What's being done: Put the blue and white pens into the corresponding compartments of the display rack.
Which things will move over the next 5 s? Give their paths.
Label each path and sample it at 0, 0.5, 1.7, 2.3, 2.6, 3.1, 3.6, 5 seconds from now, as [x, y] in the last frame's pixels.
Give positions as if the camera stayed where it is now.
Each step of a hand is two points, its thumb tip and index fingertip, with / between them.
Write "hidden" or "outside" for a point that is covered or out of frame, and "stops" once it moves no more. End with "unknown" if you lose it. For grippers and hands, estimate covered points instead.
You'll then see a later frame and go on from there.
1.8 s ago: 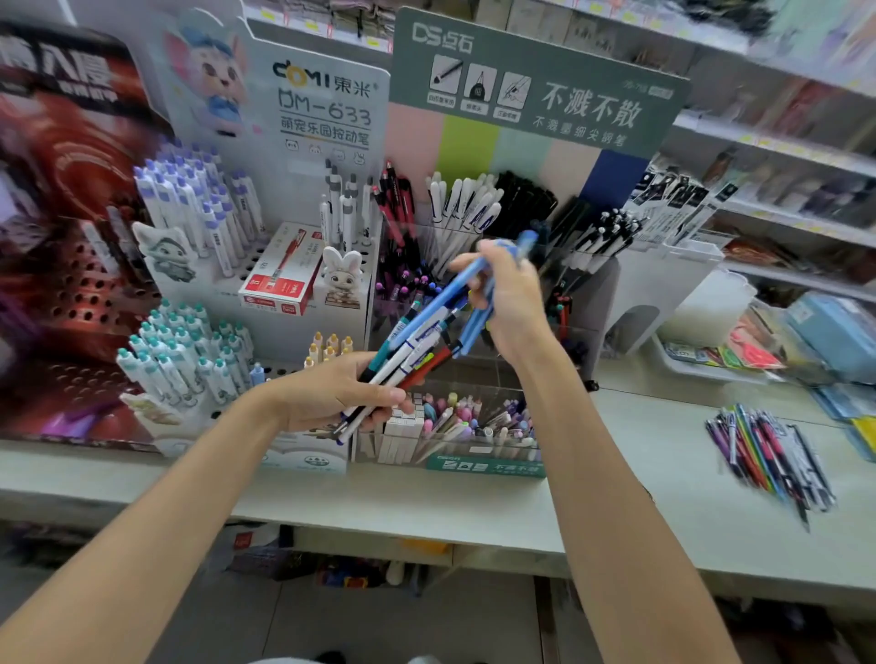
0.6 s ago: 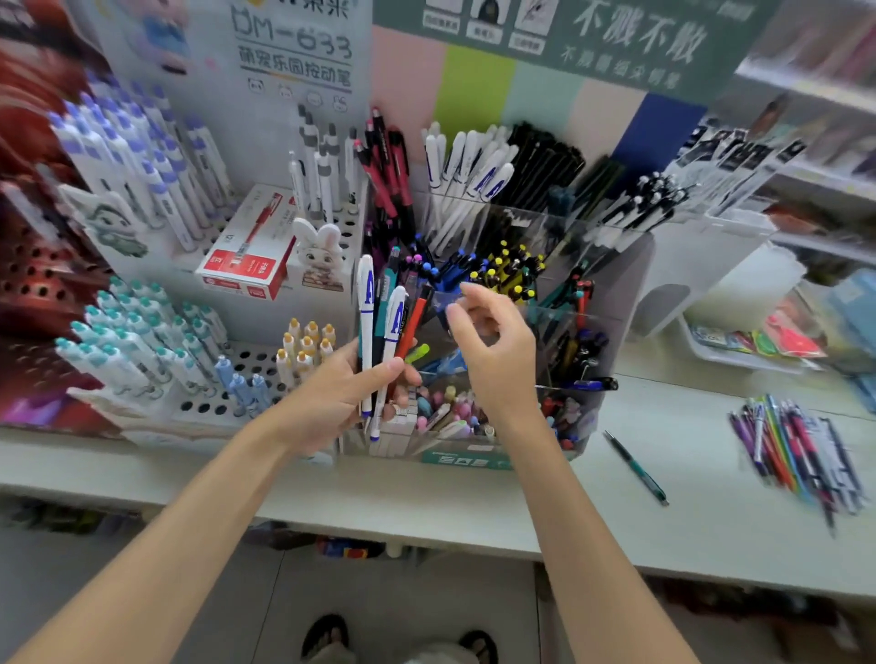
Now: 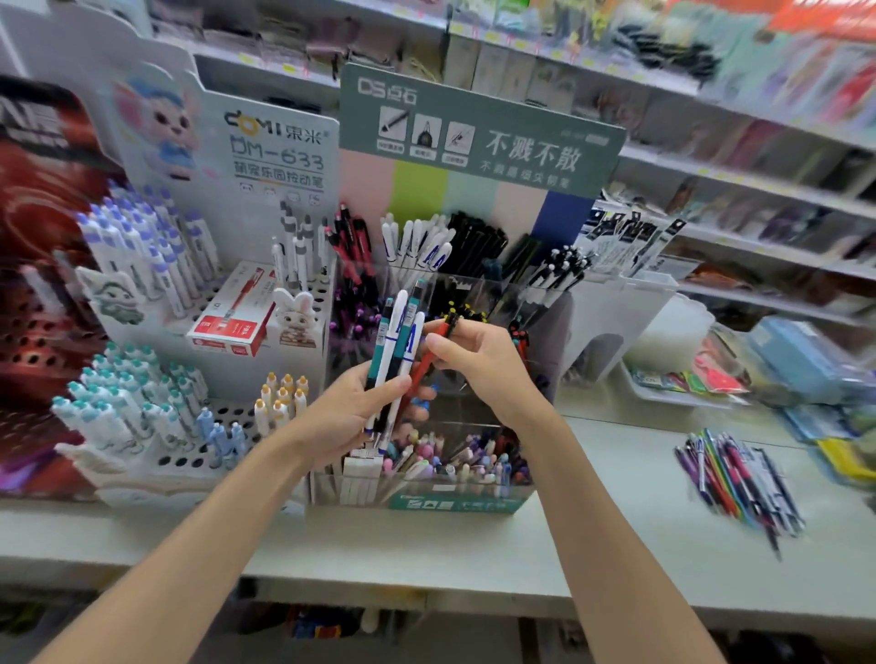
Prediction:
bunch of mostly white pens: [396, 356] [423, 348] [460, 347] [435, 360] [390, 342] [431, 333] [434, 338] [359, 285]
orange-red pen: [423, 364] [586, 309] [544, 349] hidden hidden hidden hidden hidden
teal pens: [389, 342] [426, 324] [567, 281] [430, 320] [495, 258] [532, 304] [495, 344] [487, 350]
left hand: [411, 377]/[424, 368] [439, 366]/[452, 361] [477, 358]/[485, 354] [449, 379]/[449, 387] [398, 357]/[408, 371] [439, 349]/[452, 341] [447, 353]/[456, 343] [368, 296]/[388, 291]
right hand: [433, 334]/[423, 330] [615, 283]/[607, 274] [587, 253]/[589, 256] [436, 312]/[434, 320] [536, 234]/[529, 238] [540, 285]/[537, 283] [492, 326]/[492, 325] [472, 164]/[466, 167]

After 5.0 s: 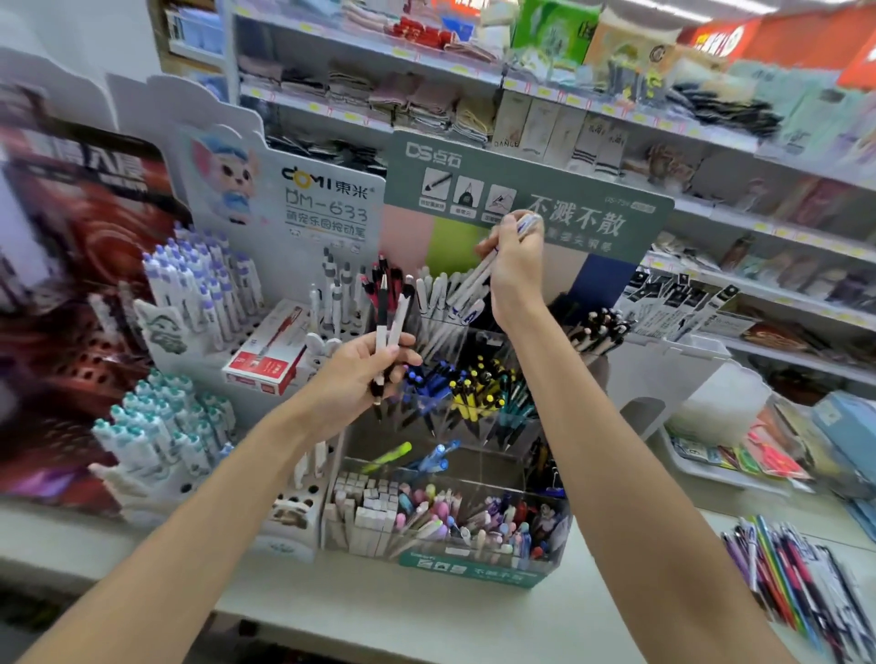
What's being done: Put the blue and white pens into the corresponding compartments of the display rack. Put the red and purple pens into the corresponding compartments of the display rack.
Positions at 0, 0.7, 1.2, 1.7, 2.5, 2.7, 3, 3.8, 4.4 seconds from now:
bunch of mostly white pens: [389, 335] [396, 330] [394, 336] [446, 355] [670, 314] [654, 307] [637, 314] [595, 336] hidden
white pens with blue clips: [482, 271] [456, 312] stops
left hand: [396, 347]/[416, 343] [403, 347]/[425, 341] [401, 353]/[422, 344] [454, 366]/[450, 357] [512, 368]/[512, 338] [514, 374]/[523, 352] [517, 389]/[532, 369] [536, 411]/[553, 399] [640, 487]/[657, 477]
right hand: [511, 225]/[505, 228] [466, 268]/[479, 230] [453, 278]/[459, 243] [569, 290]/[563, 278] [669, 300]/[662, 299] [656, 293]/[643, 289] [639, 297]/[634, 306] [608, 324]/[609, 309] [681, 472]/[676, 448]

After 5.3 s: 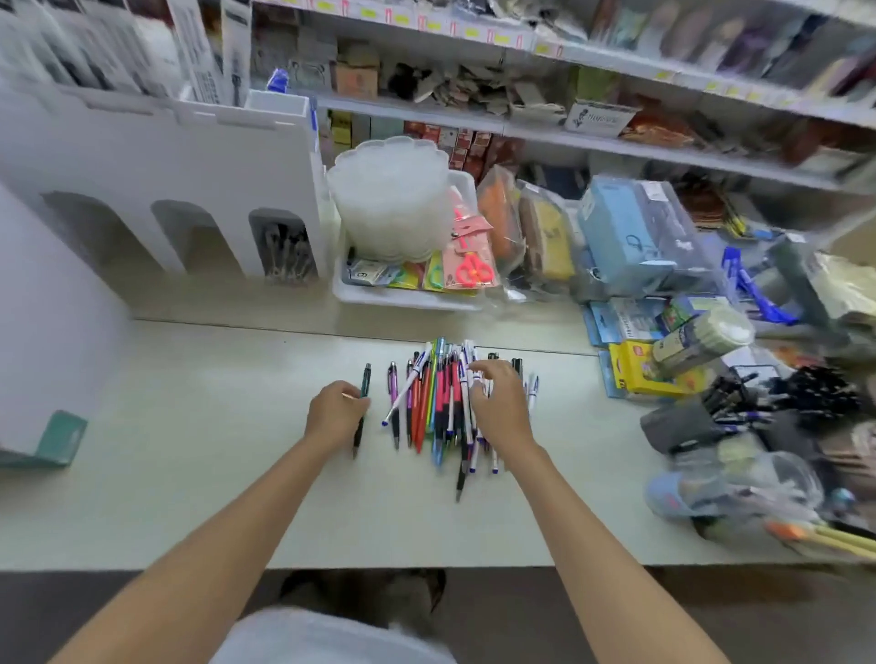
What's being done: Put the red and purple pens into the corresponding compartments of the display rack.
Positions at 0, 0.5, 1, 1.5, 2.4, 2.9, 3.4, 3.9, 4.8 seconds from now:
dark green pen: [361, 408] [411, 369] hidden hidden hidden hidden hidden hidden hidden
bunch of red, purple and white pens: [408, 400] [433, 382] [418, 385] [384, 378] [145, 343] outside outside outside outside
pink pens: hidden hidden hidden hidden [175, 329] outside outside outside outside
light blue pen: hidden hidden hidden hidden [151, 290] outside outside outside outside
white pen with blue clip: hidden hidden [419, 361] [378, 353] [107, 338] outside outside outside outside
left hand: [366, 400]/[359, 402] [454, 396]/[410, 391] [433, 392]/[423, 390] [412, 384]/[413, 368] [202, 370]/[206, 349] outside outside outside outside
right hand: [478, 387]/[469, 370] [472, 381]/[488, 354] [465, 384]/[486, 359] [388, 302]/[399, 278] [170, 267]/[189, 256] outside outside outside outside

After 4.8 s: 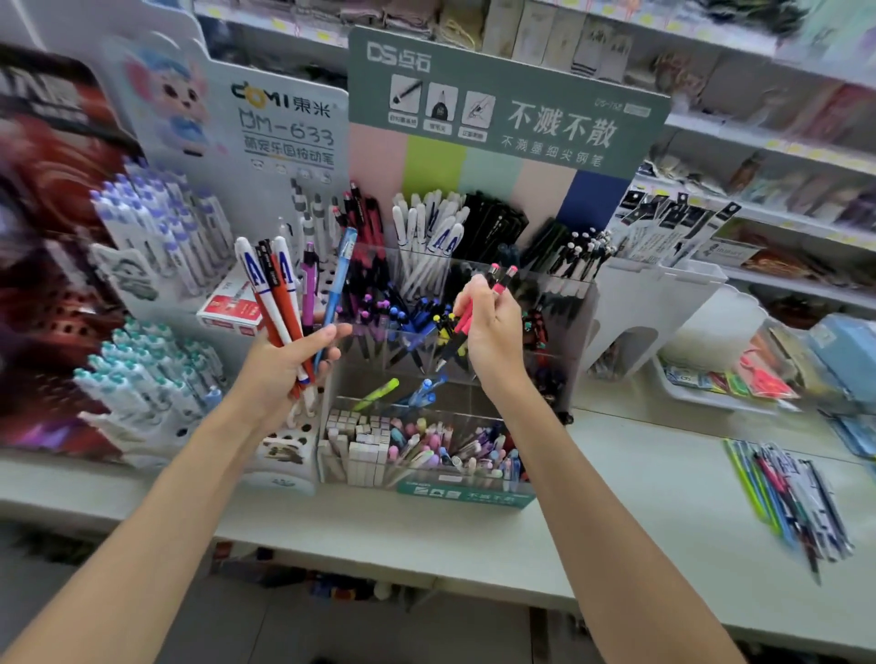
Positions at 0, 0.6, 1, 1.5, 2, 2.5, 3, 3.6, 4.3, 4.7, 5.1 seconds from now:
bunch of red, purple and white pens: [292, 308] [374, 318] [374, 342] [385, 332] [332, 335] [339, 354] [382, 349] [401, 307] [368, 263] stops
pink pens: [469, 315] [540, 358] [501, 380] [460, 404] stops
light blue pen: [335, 290] [420, 308] [419, 332] [454, 325] [445, 337] [431, 361] [418, 380] hidden hidden hidden hidden
white pen with blue clip: [287, 281] [376, 296] [375, 323] [404, 314] [361, 316] [370, 334] [418, 330] [461, 265] [465, 195] [442, 223] [441, 242]
white pen with blue clip: [261, 288] [354, 301] [353, 328] [371, 314] [333, 313] [332, 333] [384, 328] [414, 283] [471, 185] [450, 206] [473, 212]
left hand: [331, 330]/[338, 322] [407, 351]/[406, 338] [405, 379]/[402, 363] [418, 368]/[424, 356] [345, 346]/[356, 345] [341, 361]/[363, 361] [397, 367]/[398, 358] [411, 310]/[421, 314] [383, 283]/[388, 291] stops
right hand: [478, 279]/[457, 316] [541, 343]/[550, 340] [451, 389]/[454, 383] [464, 299]/[458, 298] [468, 299]/[459, 292] [451, 345]/[457, 328] [421, 317]/[414, 314] [423, 264]/[424, 269] [488, 152]/[481, 144] [435, 194]/[427, 210] [498, 149]/[481, 184]

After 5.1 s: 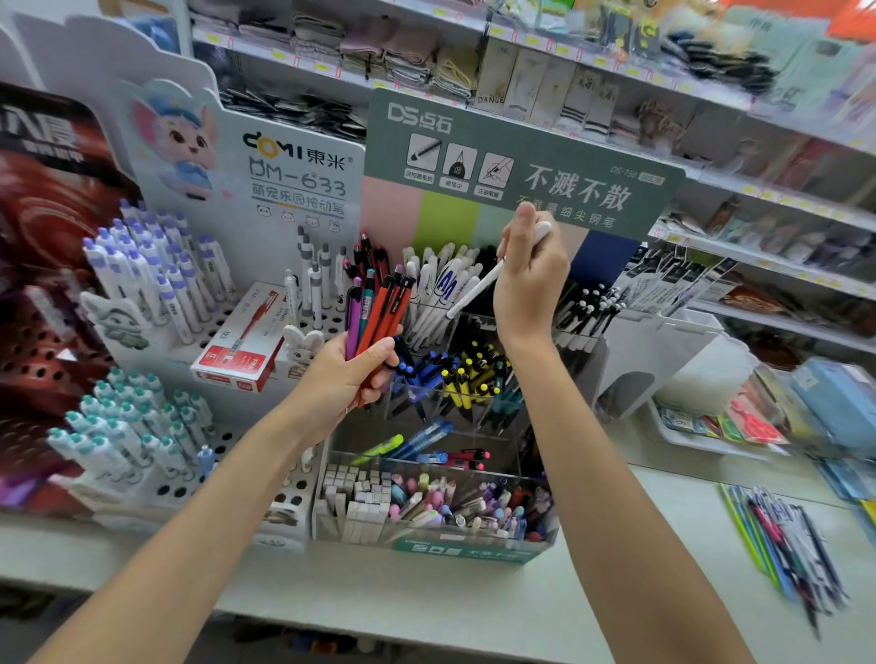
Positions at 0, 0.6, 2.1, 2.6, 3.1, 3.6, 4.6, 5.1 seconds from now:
dark green pen: [367, 304] [365, 314] [482, 379] [488, 388] [456, 395] [355, 388] [315, 365] [412, 383]
bunch of red, purple and white pens: [375, 322] [377, 328] [482, 387] [488, 397] [447, 403] [365, 393] hidden hidden
white pen with blue clip: [493, 274] [455, 250] hidden hidden hidden hidden hidden hidden
orange-red pens: hidden hidden [623, 369] [590, 383] [560, 396] stops
purple pens: hidden hidden [499, 373] [505, 388] [497, 379] [405, 353] [370, 352] [372, 357]
left hand: [392, 340]/[396, 346] [391, 353]/[394, 358] [488, 392]/[505, 408] [494, 402]/[512, 420] [462, 408]/[481, 412] [370, 392]/[380, 403] [316, 383]/[334, 372] [408, 403]/[421, 399]
right hand: [521, 214]/[501, 246] [447, 220]/[452, 228] [652, 353]/[667, 339] [548, 376]/[544, 348] [524, 343]/[508, 344] [368, 364]/[375, 354] [366, 338]/[371, 326] [420, 364]/[415, 347]

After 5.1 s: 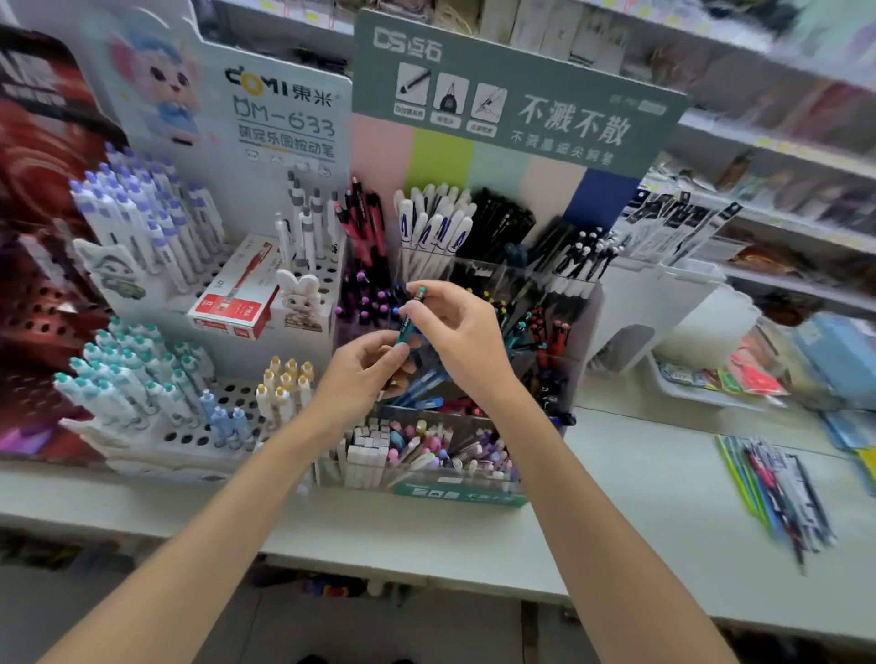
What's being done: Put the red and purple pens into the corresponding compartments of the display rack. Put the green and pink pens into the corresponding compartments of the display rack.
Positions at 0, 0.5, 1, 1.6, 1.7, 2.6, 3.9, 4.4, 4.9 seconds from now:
dark green pen: [408, 326] [514, 322] hidden hidden hidden hidden hidden hidden hidden
bunch of green, pink and white pens: hidden hidden hidden [779, 489] [779, 489] [768, 474] [798, 463] [812, 448] [810, 447]
left hand: [405, 346]/[417, 342] [408, 358]/[422, 359] [504, 386]/[513, 389] [738, 531]/[735, 533] [750, 524]/[747, 525] [775, 486]/[725, 472] [799, 466]/[790, 464] [805, 441]/[800, 443] [806, 454]/[792, 446]
right hand: [414, 305]/[410, 289] [514, 301]/[522, 299] [636, 397]/[640, 376] [852, 584]/[845, 563] [862, 573]/[856, 556] [814, 508]/[806, 482] [836, 462]/[830, 440] [820, 431]/[789, 431] [804, 402]/[777, 395]

